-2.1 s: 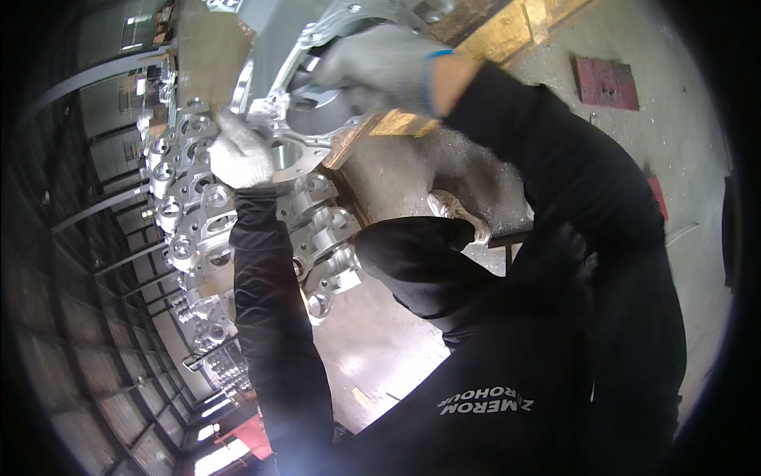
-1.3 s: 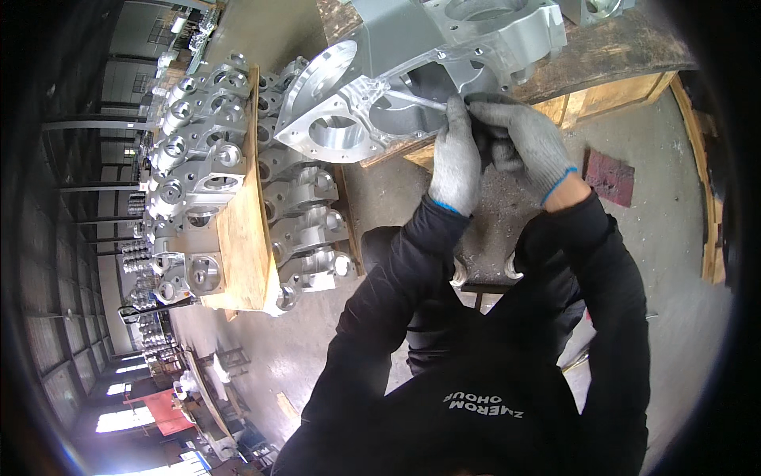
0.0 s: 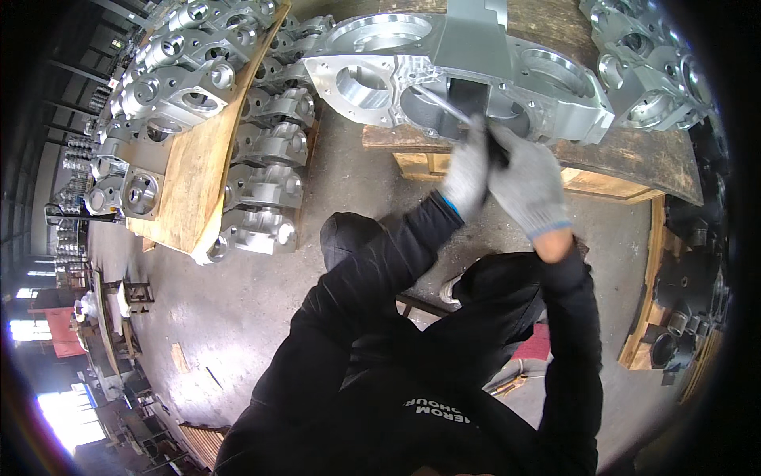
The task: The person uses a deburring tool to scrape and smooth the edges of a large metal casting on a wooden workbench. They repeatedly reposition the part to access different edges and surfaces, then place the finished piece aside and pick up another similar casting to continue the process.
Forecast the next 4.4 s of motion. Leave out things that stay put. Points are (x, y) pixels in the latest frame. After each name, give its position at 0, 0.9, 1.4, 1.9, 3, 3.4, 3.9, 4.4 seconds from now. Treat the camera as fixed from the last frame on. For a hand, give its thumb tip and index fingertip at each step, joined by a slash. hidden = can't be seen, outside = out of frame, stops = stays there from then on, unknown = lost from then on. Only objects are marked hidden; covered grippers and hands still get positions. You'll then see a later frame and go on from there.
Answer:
large silver metal casting: (466, 74) (466, 74) (466, 74) (475, 71) (467, 99) (416, 93) (393, 62) (434, 61)
long metal file with green-black handle: (461, 117) (456, 115) (481, 133) (487, 133) (450, 109) (503, 149) (443, 133) (419, 105)
left hand: (471, 122)/(483, 126) (475, 112)/(497, 138) (489, 146)/(491, 150) (400, 39)/(380, 58) (385, 28)/(376, 37) (372, 15)/(349, 32) (352, 24)/(353, 16) (379, 48)/(376, 47)
right hand: (494, 147)/(487, 125) (484, 147)/(482, 125) (509, 167)/(511, 141) (519, 170)/(523, 149) (482, 140)/(486, 117) (475, 127)/(475, 111) (442, 168)/(450, 166) (421, 137)/(410, 126)

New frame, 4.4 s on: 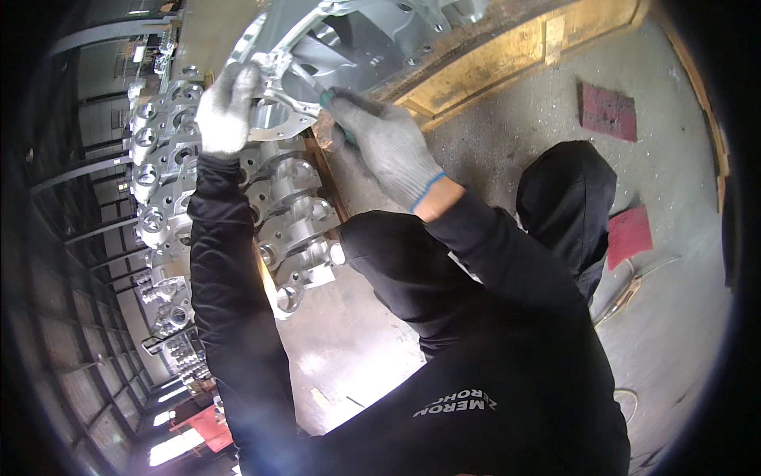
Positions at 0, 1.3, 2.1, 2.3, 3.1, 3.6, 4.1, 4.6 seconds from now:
large silver metal casting: (321, 30) (345, 2) (344, 10) (341, 21) (327, 37) (340, 19) (325, 32) (324, 30)
long metal file with green-black handle: (314, 86) (415, 100) (650, 172) (600, 214) hidden hidden hidden hidden
left hand: (250, 70)/(255, 68) (253, 85)/(252, 79) (239, 134)/(216, 122) (224, 153)/(217, 149) (224, 151)/(195, 135) (306, 97)/(287, 99) (331, 92)/(299, 100) (335, 94)/(304, 95)
right hand: (335, 113)/(331, 108) (460, 156)/(445, 114) (631, 204)/(646, 193) (591, 233)/(603, 226) (584, 238)/(588, 236) outside outside outside

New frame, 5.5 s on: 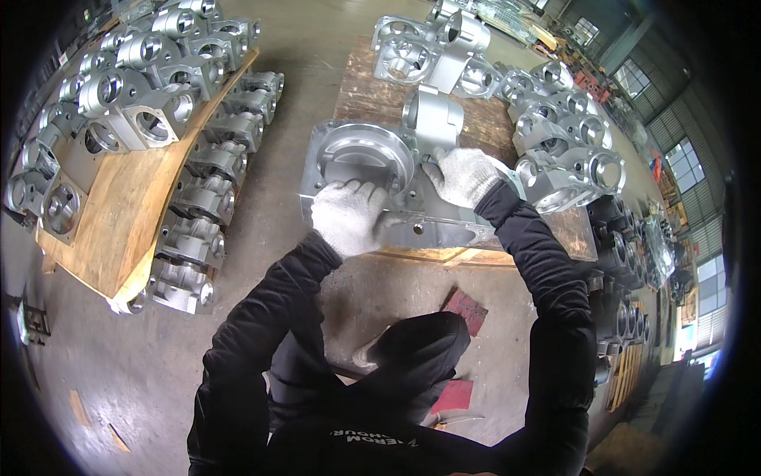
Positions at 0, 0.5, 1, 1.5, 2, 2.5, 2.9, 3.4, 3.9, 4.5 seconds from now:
large silver metal casting: (419, 182) (437, 184) stops
small blue deburring tool: (430, 161) (426, 226) (525, 184) (518, 180) (532, 222) (526, 236) (527, 231) (525, 231) (504, 240) (485, 238)
left hand: (390, 218)/(379, 202) (388, 210)/(376, 197) (376, 212)/(373, 191) (376, 213)/(366, 194) (375, 214)/(372, 190) (382, 209)/(369, 197) (384, 209)/(370, 200) (386, 211)/(374, 200) stops
right hand: (429, 166)/(443, 163) (449, 242)/(455, 226) (522, 185)/(521, 178) (517, 184)/(513, 171) (530, 229)/(529, 214) (522, 232)/(523, 229) (524, 225)/(524, 224) (522, 229)/(524, 230) (499, 236)/(509, 236) (483, 233)/(493, 236)

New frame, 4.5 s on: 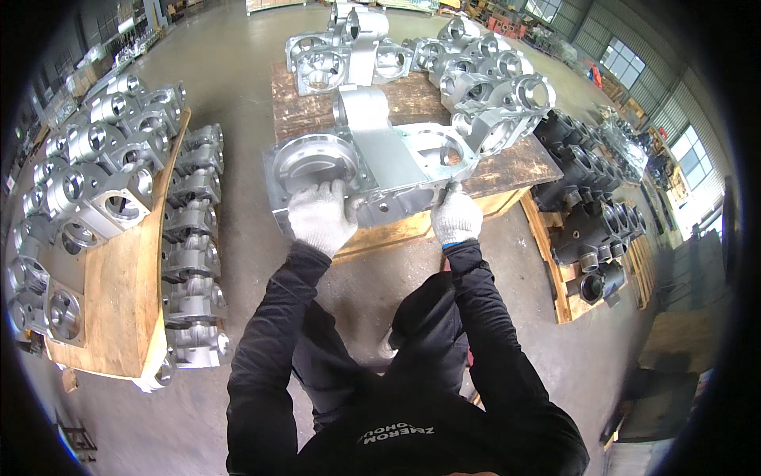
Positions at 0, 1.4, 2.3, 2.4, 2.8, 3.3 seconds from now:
large silver metal casting: (378, 164) (383, 163) (373, 159) (356, 165) (341, 168) (343, 175)
small blue deburring tool: (445, 193) (423, 202) (301, 149) (284, 145) (281, 145) hidden
left hand: (351, 200)/(336, 194) (348, 200)/(334, 196) (360, 202)/(340, 191) (362, 201)/(344, 188) (368, 200)/(348, 184) (370, 199)/(349, 188)
right hand: (441, 190)/(451, 189) (416, 196)/(426, 194) (299, 156)/(300, 140) (283, 155)/(282, 139) (287, 151)/(286, 140) (289, 156)/(286, 148)

